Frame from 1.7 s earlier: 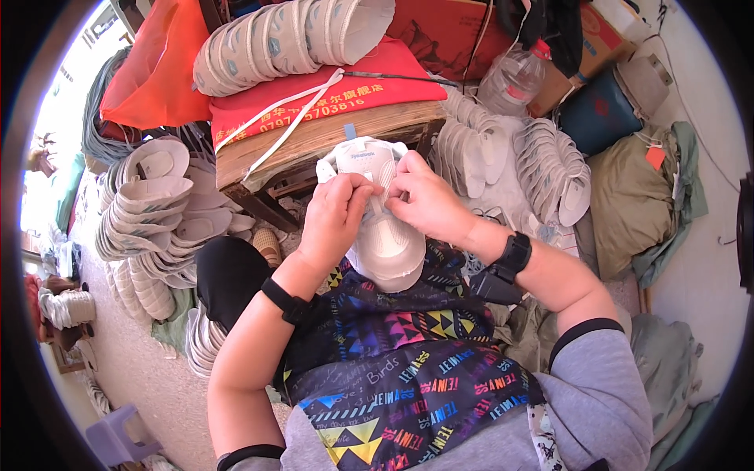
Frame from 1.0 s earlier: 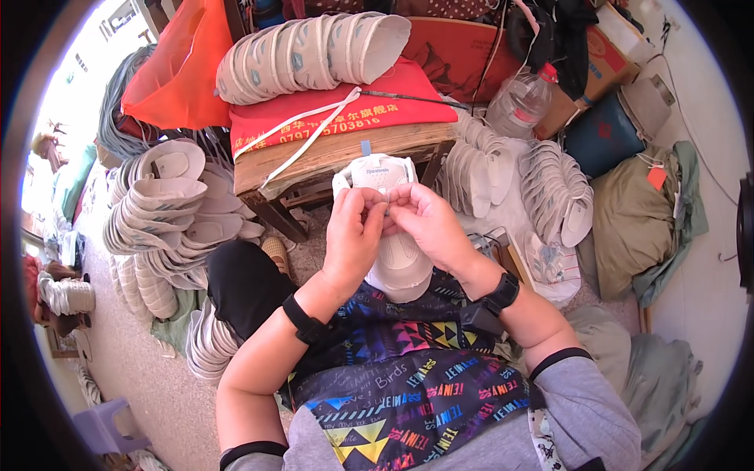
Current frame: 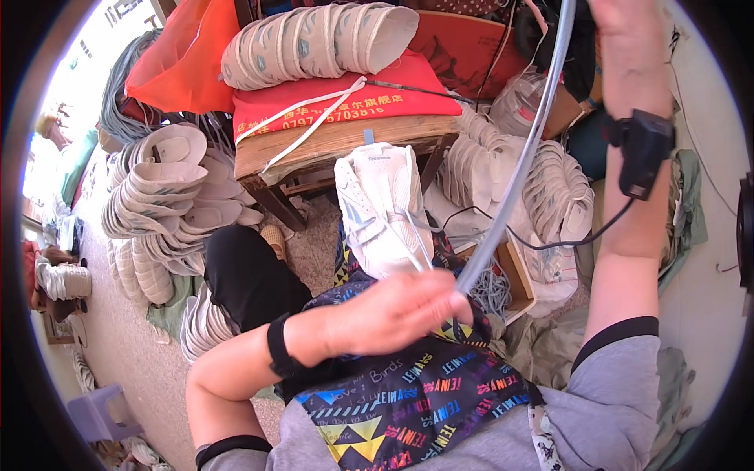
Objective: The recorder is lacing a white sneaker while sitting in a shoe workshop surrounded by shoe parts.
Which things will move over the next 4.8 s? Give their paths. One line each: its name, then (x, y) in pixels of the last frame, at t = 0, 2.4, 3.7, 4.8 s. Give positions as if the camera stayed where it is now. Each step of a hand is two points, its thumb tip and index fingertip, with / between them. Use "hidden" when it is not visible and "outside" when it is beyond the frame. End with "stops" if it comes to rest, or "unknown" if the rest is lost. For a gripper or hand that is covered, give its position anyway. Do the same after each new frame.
gray-blue shoelace: (501, 224) hidden (326, 184) (383, 213)

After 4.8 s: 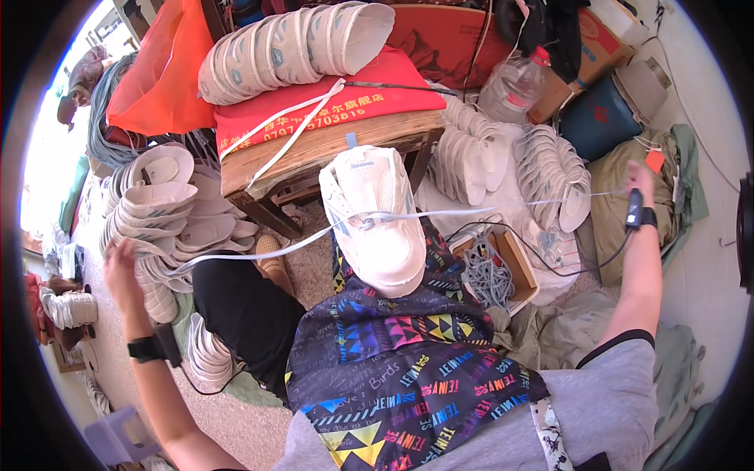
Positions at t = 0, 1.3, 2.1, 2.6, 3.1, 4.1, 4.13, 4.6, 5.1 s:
gray-blue shoelace: (377, 217) (376, 222) (377, 223) (378, 222) (377, 221) (366, 214) (365, 214) (363, 226) (495, 232)
left hand: (106, 258)/(107, 248) (346, 226)/(344, 241) (343, 235)/(352, 210) (345, 235)/(346, 215) (359, 209)/(352, 211) (356, 192)/(347, 179) (354, 191)/(344, 179) (355, 193)/(351, 178) (449, 286)/(445, 300)
right hand: (615, 159)/(612, 154) (413, 208)/(413, 209) (408, 199)/(402, 188) (406, 207)/(388, 191) (393, 208)/(399, 202) (377, 197)/(370, 176) (376, 196)/(369, 176) (381, 192)/(373, 187) unknown

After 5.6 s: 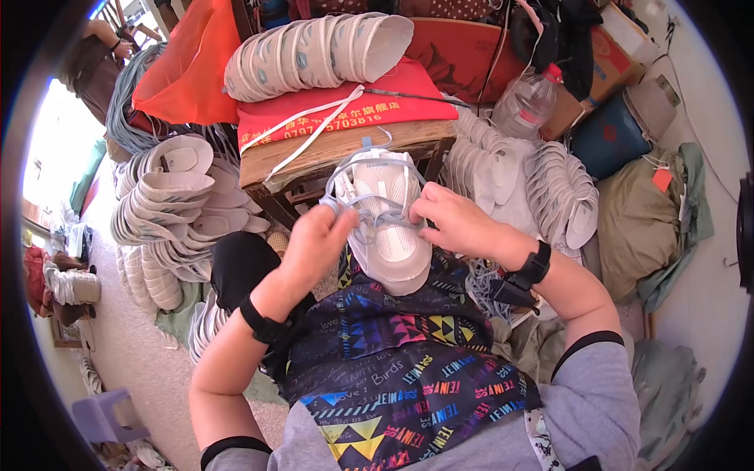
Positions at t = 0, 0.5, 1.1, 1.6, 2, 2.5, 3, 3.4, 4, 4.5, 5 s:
gray-blue shoelace: (375, 210) (380, 210) (374, 208) (374, 170) (373, 188) (386, 209) (389, 209) stops
left hand: (349, 209)/(348, 224) (341, 215)/(332, 212) (320, 163)/(329, 202) outside/(294, 73) (197, 106)/(211, 99) (146, 222)/(145, 218) (150, 207)/(156, 199) (350, 214)/(349, 215) (359, 210)/(363, 221) (341, 207)/(348, 221) (353, 220)/(354, 235)
right hand: (428, 230)/(422, 222) (424, 202)/(428, 207) (416, 242)/(418, 228) (405, 264)/(394, 246) (409, 127)/(393, 123) (533, 116)/(526, 113) (604, 167)/(604, 166) (423, 196)/(422, 196) (417, 201)/(419, 203) (418, 202)/(423, 203) (417, 205)/(417, 196)

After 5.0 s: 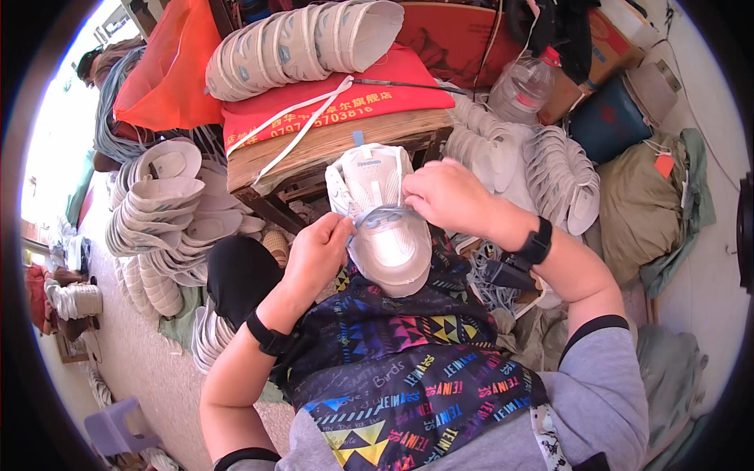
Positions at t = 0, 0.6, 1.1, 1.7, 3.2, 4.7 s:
gray-blue shoelace: (382, 213) (382, 214) (380, 214) (375, 215) (463, 197) (378, 210)
left hand: (346, 221)/(348, 236) (350, 211)/(356, 232) (349, 217)/(341, 216) (340, 234)/(341, 212) (440, 218)/(448, 239) (359, 217)/(348, 223)
right hand: (414, 202)/(413, 192) (415, 195)/(414, 185) (387, 189)/(393, 192) (404, 203)/(396, 197) unknown

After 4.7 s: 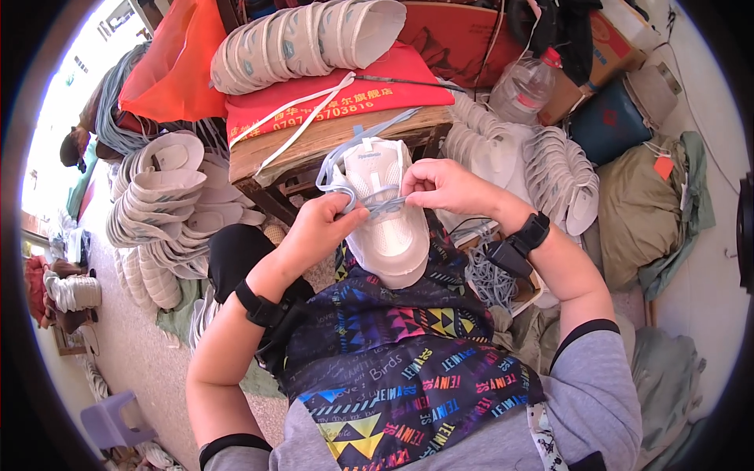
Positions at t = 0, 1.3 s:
gray-blue shoelace: (377, 203) (368, 188)
left hand: (358, 210)/(347, 215) (311, 104)/(343, 129)

